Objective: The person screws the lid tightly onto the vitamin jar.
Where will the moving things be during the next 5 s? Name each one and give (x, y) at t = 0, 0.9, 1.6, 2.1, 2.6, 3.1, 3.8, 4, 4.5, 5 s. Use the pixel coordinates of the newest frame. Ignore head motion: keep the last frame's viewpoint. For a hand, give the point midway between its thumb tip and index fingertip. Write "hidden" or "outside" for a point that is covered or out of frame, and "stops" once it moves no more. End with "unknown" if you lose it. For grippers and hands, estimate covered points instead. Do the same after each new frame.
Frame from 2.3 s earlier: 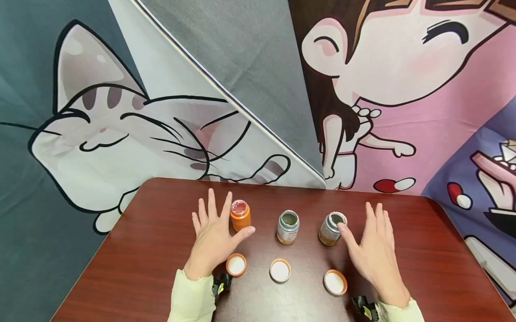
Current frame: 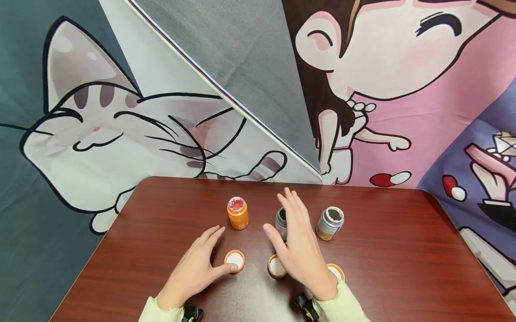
orange jar lid: (235, 261) (235, 261) (234, 262) (230, 259) (219, 242) (216, 228) (220, 213) (221, 211) (232, 206) (236, 206)
left hand: (229, 248) (236, 263) (236, 265) (233, 263) (222, 244) (217, 228) (221, 211) (222, 209) (234, 206) (239, 206)
right hand: (271, 210) (240, 208) (238, 203) (234, 205) (234, 208) (234, 210) stops

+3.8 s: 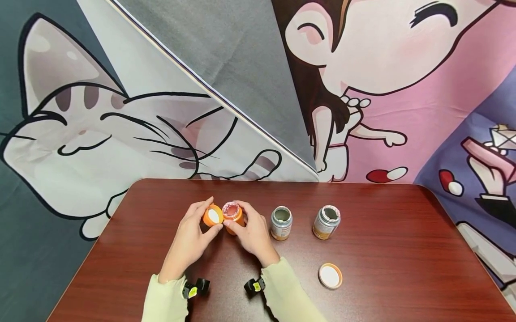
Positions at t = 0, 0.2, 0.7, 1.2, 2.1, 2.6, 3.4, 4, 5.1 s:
orange jar lid: (213, 216) (213, 214) (225, 209) (229, 208) stops
left hand: (215, 214) (216, 211) (227, 208) (233, 208) (233, 210) (232, 208) stops

